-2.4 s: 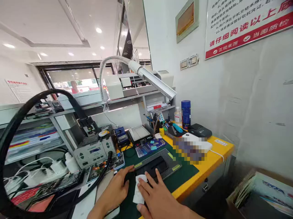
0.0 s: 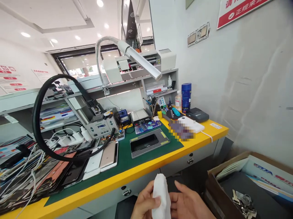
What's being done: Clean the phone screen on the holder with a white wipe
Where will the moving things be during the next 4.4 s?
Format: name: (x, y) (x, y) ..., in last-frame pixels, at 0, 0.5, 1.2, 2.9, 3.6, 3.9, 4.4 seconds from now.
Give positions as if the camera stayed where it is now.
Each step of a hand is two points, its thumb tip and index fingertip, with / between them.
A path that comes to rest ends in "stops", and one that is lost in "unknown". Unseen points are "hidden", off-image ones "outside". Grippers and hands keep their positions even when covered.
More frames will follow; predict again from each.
white cleaning wipe: (161, 197) (163, 205) (163, 207) (160, 173) (157, 141) stops
left hand: (160, 199)/(164, 184) (155, 197)/(160, 207) (149, 199)/(161, 210) (138, 180)/(139, 175) (129, 141)/(135, 138) (128, 142)/(133, 140) (129, 143)/(133, 140)
right hand: (173, 182)/(165, 203) (170, 197)/(169, 203) (163, 193)/(157, 202) (160, 167)/(160, 174) (160, 143)/(155, 141) (158, 144)/(152, 141) (158, 144)/(152, 141)

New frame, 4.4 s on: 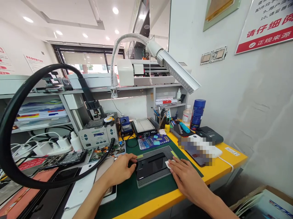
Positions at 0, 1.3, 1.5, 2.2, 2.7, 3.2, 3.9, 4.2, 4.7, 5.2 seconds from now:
white cleaning wipe: (169, 165) (158, 155) (151, 158) (134, 164) (137, 172) (140, 179) (161, 169) (167, 166) stops
left hand: (136, 165)/(139, 159) (138, 179)/(138, 158) (138, 180)/(138, 158) (126, 166)/(134, 159) (126, 164)/(135, 156) (127, 164)/(135, 156) (130, 165)/(136, 157) stops
right hand: (172, 170)/(163, 163) (155, 168)/(154, 155) (148, 171)/(147, 158) (132, 177)/(131, 163) (134, 190)/(131, 172) (136, 203)/(133, 180) (159, 186)/(154, 168) (166, 181)/(162, 165) (168, 180)/(164, 164) (165, 177)/(163, 162)

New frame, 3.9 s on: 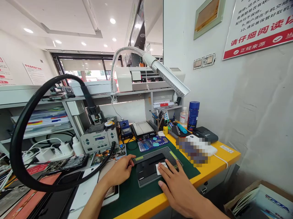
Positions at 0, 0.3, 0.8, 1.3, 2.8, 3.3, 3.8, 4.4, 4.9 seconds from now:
white cleaning wipe: (160, 168) (166, 165) (167, 165) (167, 163) (145, 162) (136, 166) (135, 168) (137, 179) (144, 176)
left hand: (131, 166)/(136, 158) (131, 166)/(136, 159) (131, 166)/(137, 159) (131, 166)/(137, 160) (128, 168)/(137, 159) (128, 166)/(136, 156) (127, 162)/(135, 154) stops
right hand: (159, 184)/(154, 168) (165, 179)/(161, 165) (167, 178)/(163, 164) (165, 175)/(163, 162) (141, 171)/(141, 161) (132, 177)/(131, 166) (132, 179)/(128, 169) (136, 199)/(130, 181) (143, 195)/(138, 177)

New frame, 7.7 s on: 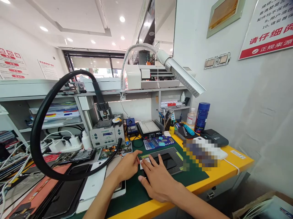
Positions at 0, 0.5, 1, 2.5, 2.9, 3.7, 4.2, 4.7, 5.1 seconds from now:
white cleaning wipe: (144, 164) (147, 165) (167, 157) (145, 173) (154, 170) (164, 162) (169, 158) (167, 155) (174, 165)
right hand: (140, 177)/(140, 162) (144, 180)/(142, 164) (165, 167)/(163, 155) (143, 190)/(140, 171) (154, 186)/(149, 168) unknown

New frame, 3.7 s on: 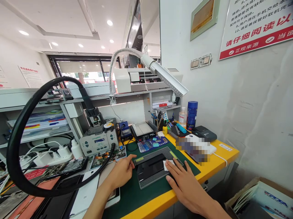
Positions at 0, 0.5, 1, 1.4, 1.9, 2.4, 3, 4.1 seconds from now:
white cleaning wipe: (158, 163) (163, 158) (160, 155) (167, 165) (164, 160) (161, 155) (168, 164) (167, 164)

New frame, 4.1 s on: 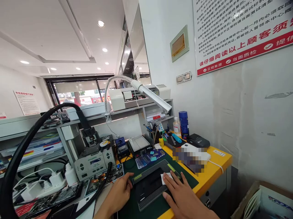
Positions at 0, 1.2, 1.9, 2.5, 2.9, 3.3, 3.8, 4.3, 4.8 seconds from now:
white cleaning wipe: (165, 178) (161, 177) (155, 171) (161, 182) (156, 177) (152, 173) (158, 184) (151, 178) (150, 179)
right hand: (164, 194)/(160, 177) (160, 192)/(157, 176) (150, 185)/(152, 170) (159, 200)/(155, 181) (153, 191)/(152, 176) (148, 186)/(149, 172) (156, 202)/(153, 183) (145, 193)/(147, 176) (146, 194)/(146, 177)

